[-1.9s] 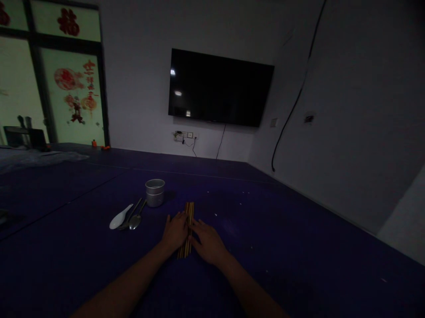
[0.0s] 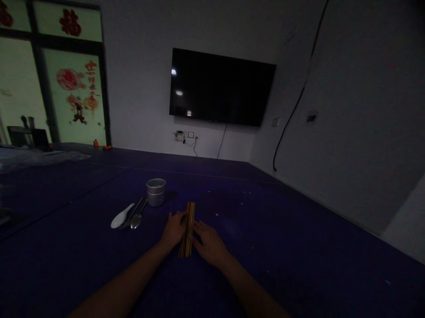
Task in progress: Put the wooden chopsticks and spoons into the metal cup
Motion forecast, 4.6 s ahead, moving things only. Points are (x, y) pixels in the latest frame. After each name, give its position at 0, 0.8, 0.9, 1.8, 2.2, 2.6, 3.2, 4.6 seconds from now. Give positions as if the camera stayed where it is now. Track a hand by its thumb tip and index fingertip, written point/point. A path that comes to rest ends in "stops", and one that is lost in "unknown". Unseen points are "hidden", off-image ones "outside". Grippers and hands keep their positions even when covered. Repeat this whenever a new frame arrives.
left hand: (185, 218)/(190, 213) (185, 222)/(190, 217) (185, 221)/(189, 216) (187, 222)/(188, 214) (188, 223)/(189, 215) (188, 222)/(189, 215) (187, 222)/(189, 214) (127, 212)/(127, 212)

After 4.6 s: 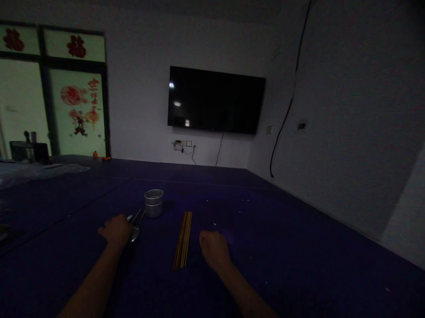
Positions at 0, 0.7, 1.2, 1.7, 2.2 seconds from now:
white soup spoon: (124, 224) (186, 215) (191, 222) (196, 217) (199, 232)
left hand: (125, 224)/(125, 224) (180, 223)/(188, 212) (191, 228)/(192, 213) (195, 232)/(196, 214) (190, 237)/(191, 225)
right hand: (205, 239)/(200, 245) (201, 240)/(191, 240) (191, 247)/(186, 245) (196, 235)/(191, 239) (197, 234)/(198, 244)

